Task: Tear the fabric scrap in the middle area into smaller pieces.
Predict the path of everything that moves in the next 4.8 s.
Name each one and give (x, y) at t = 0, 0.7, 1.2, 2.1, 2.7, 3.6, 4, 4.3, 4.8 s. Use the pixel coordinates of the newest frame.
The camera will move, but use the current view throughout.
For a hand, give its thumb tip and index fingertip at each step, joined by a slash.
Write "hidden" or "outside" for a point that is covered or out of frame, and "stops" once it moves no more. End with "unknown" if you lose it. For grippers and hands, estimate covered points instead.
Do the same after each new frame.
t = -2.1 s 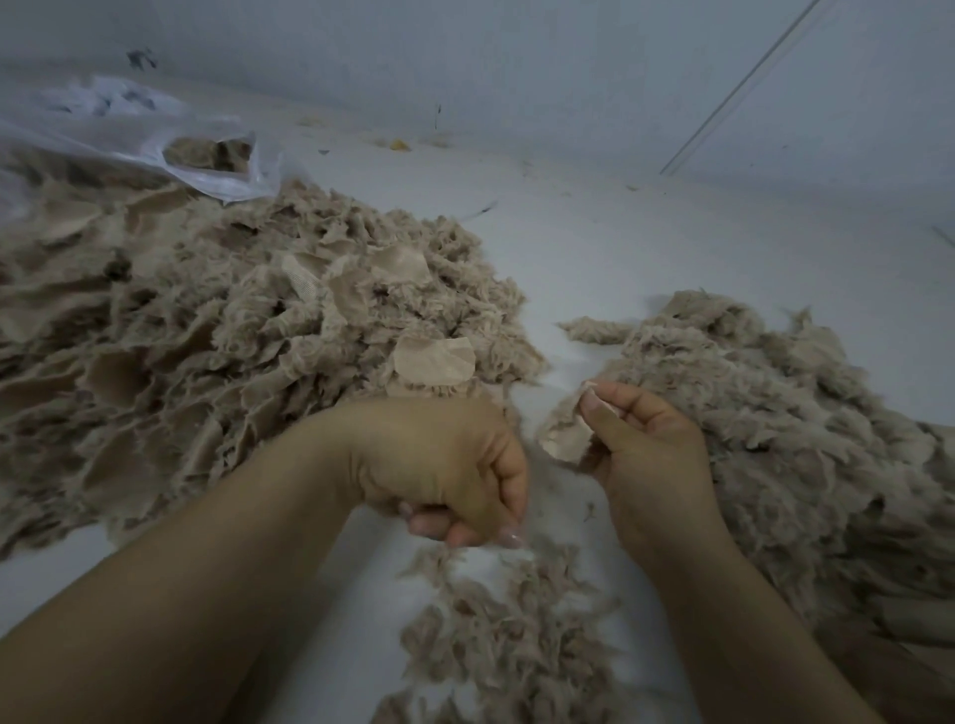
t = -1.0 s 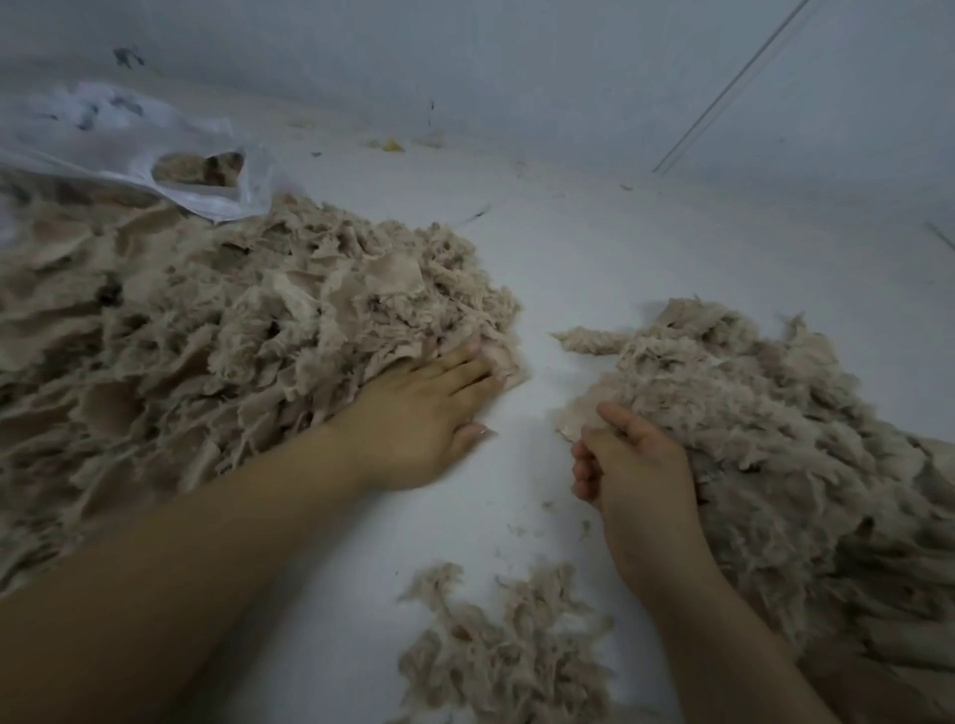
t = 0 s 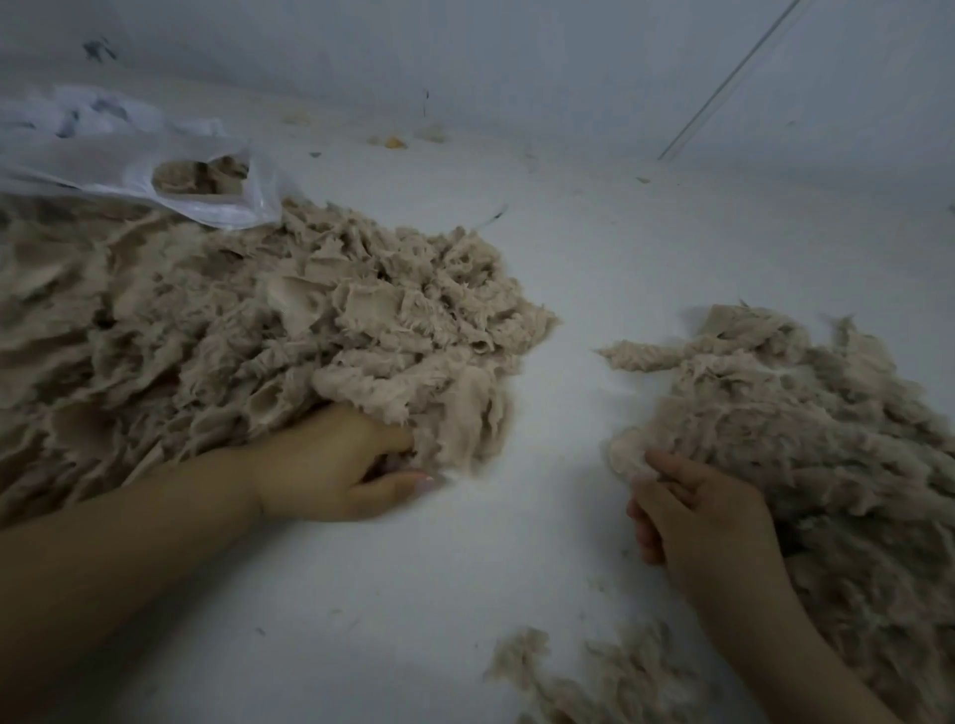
beige fabric scrap: (630, 454) (597, 491) (619, 481) (597, 450) (564, 453) (437, 421) stops
large heap of beige fabric pieces: (243, 333) (243, 374) (264, 386) stops
left hand: (436, 467)/(382, 471) (470, 455)/(487, 446) (595, 472)/(614, 480) (574, 437)/(579, 462) (524, 422)/(531, 450) (573, 461)/(578, 489) (569, 432)/(570, 475) (587, 456)/(576, 448) (575, 448)/(580, 438)
right hand: (631, 473)/(637, 442) (613, 480)/(612, 525) (604, 476)/(618, 472) (640, 459)/(651, 457) (605, 472)/(601, 491) (662, 441)/(659, 505) (591, 513)/(585, 494) (596, 484)/(598, 492) (608, 475)/(619, 475)

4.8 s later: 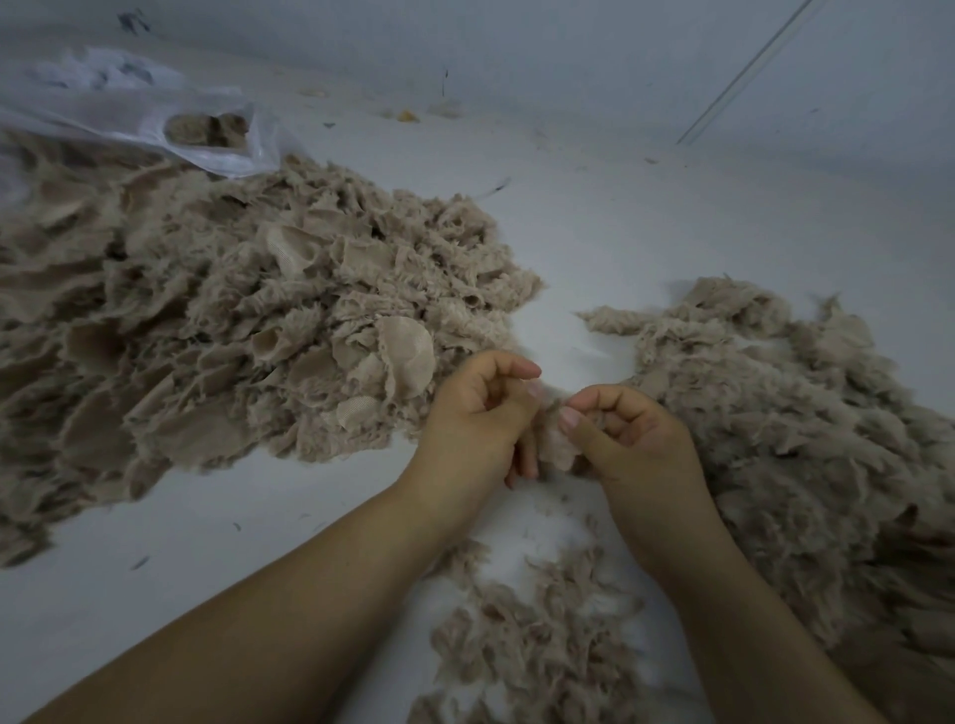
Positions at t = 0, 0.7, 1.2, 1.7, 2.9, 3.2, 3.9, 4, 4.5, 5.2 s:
beige fabric scrap: (555, 436) (556, 418) (551, 445) (553, 419) (461, 298) (447, 320) stops
beige fabric scrap: hidden hidden hidden hidden hidden hidden (608, 414) (602, 420) (571, 384) (597, 399)
left hand: (531, 384)/(537, 376) (525, 375)/(536, 374) (551, 384)/(526, 404) (562, 411)/(541, 422) (468, 313)/(448, 269) (627, 425)/(637, 407) (567, 422)/(583, 429) (564, 424)/(583, 420) (567, 405)/(567, 373) (613, 428)/(590, 382)
right hand: (561, 411)/(568, 409) (587, 387)/(556, 427) (569, 404)/(543, 425) (575, 395)/(557, 424) (640, 385)/(618, 399) (661, 382)/(645, 408) (634, 392)/(621, 378) (637, 395)/(621, 384) (611, 390)/(616, 373) (596, 401)/(592, 393)

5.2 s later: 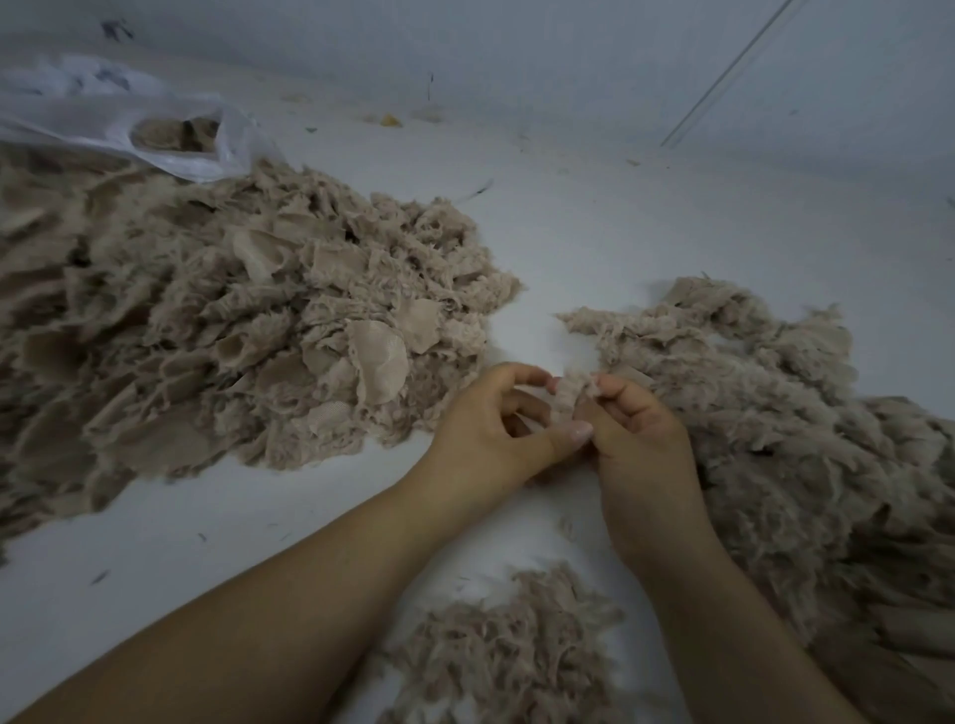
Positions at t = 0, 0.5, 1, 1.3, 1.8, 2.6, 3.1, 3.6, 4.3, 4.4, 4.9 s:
beige fabric scrap: (570, 400) (555, 422) (548, 422) (545, 434) (555, 431) (577, 395) (572, 404) hidden hidden hidden hidden
beige fabric scrap: hidden hidden hidden hidden hidden hidden hidden hidden (584, 387) (571, 399) (552, 404)
left hand: (585, 429)/(563, 384) (538, 386)/(541, 430) (550, 393)/(535, 417) (533, 383)/(519, 428) (529, 378)/(517, 426) (566, 435)/(542, 469) (588, 502)/(526, 524) (514, 379)/(521, 363) (570, 389)/(579, 397) (555, 395)/(570, 403) (527, 373)/(550, 389)
right hand: (571, 402)/(563, 395) (572, 388)/(548, 409) (551, 416)/(548, 400) (563, 413)/(550, 403) (542, 410)/(532, 423) (575, 394)/(564, 420) (563, 398)/(565, 417) (608, 388)/(589, 403) (613, 389)/(601, 364) (604, 389)/(590, 366) (569, 394)/(549, 416)

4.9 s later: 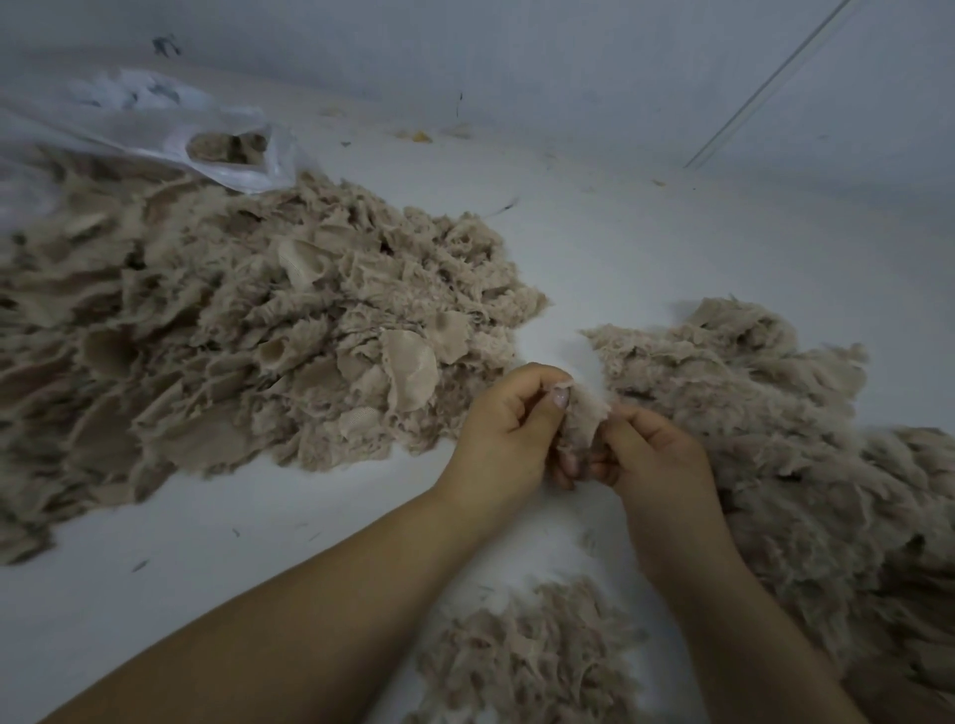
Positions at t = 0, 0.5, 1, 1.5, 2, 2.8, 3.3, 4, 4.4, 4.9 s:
beige fabric scrap: (579, 419) (558, 415) (598, 410) (578, 393) (588, 418) (582, 421) (343, 343) stops
beige fabric scrap: hidden hidden hidden hidden hidden hidden (562, 420) (571, 435) (587, 431) (574, 439)
left hand: (555, 388)/(578, 405) (528, 371)/(558, 382) (568, 407)/(581, 413) (550, 380)/(560, 396) (555, 415)/(592, 409) (552, 387)/(553, 415) (533, 386)/(525, 363) (564, 404)/(571, 407) (581, 438)/(590, 457) (560, 399)/(558, 421)
right hand: (595, 411)/(576, 431) (600, 422)/(592, 410) (564, 409)/(566, 454) (575, 404)/(562, 439) (618, 388)/(580, 409) (606, 407)/(590, 412) (607, 411)/(594, 395) (583, 415)/(576, 429) (598, 420)/(596, 422) (584, 412)/(578, 420)

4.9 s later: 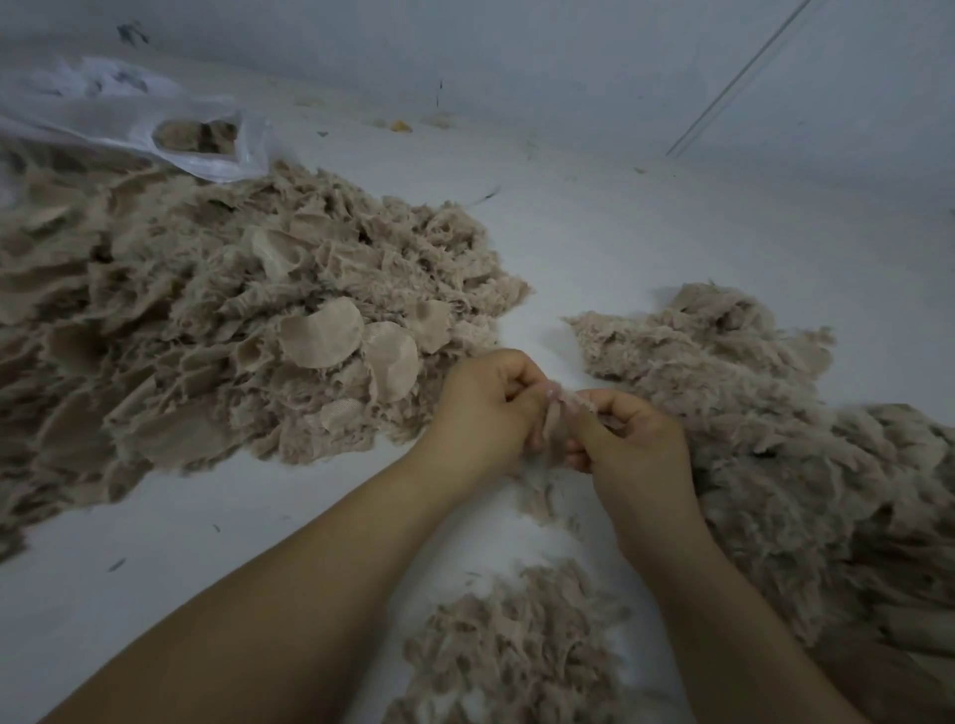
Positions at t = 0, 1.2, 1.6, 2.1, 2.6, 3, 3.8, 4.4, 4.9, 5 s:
beige fabric scrap: (557, 424) (565, 420) (559, 406) (563, 406) (544, 418) (562, 402) (546, 396) (551, 393) stops
left hand: (543, 385)/(540, 407) (542, 392)/(552, 346) (545, 377)/(558, 402) (548, 385)/(546, 398) (511, 361)/(523, 387) (587, 433)/(556, 489) (565, 386)/(547, 406) (565, 389)/(547, 404) (548, 409)/(539, 383) (519, 391)/(528, 393)
right hand: (566, 397)/(561, 406) (607, 372)/(587, 428) (611, 379)/(574, 387) (568, 399)/(568, 409) (567, 399)/(558, 410) (584, 400)/(579, 403) (565, 395)/(559, 405) (567, 395)/(562, 404) (570, 395)/(563, 401) (581, 395)/(570, 404)

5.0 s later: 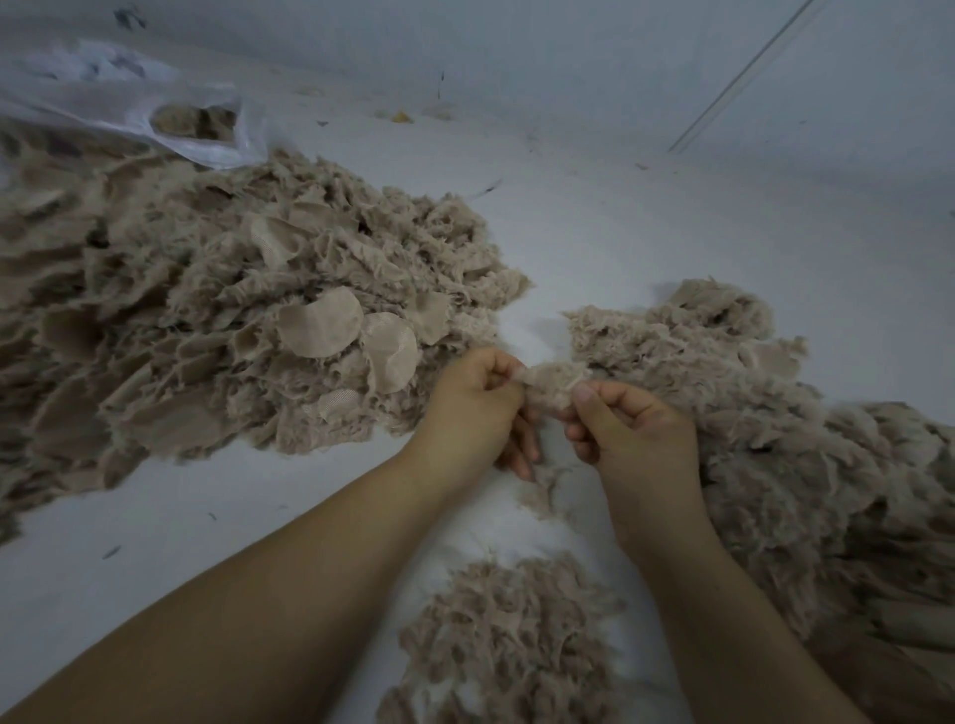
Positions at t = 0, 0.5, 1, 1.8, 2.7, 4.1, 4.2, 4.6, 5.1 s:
beige fabric scrap: (554, 385) (555, 393) (556, 397) (437, 275) stops
curled beige fabric scrap: hidden hidden hidden hidden (575, 409) (541, 412) (545, 401) (537, 390) (555, 388)
left hand: (518, 384)/(527, 385) (527, 377)/(535, 396) (524, 376)/(530, 398) (564, 380)/(592, 344) (559, 416)/(548, 432) (521, 395)/(529, 393) (515, 395)/(524, 390) (508, 390)/(516, 385) (532, 385)/(535, 407)
right hand: (580, 388)/(569, 398) (579, 391)/(569, 404) (588, 390)/(578, 400) (618, 383)/(594, 378) (605, 388)/(602, 371) (560, 401)/(540, 383) (564, 402)/(539, 380) (563, 419)/(540, 384) (553, 391)/(543, 410)

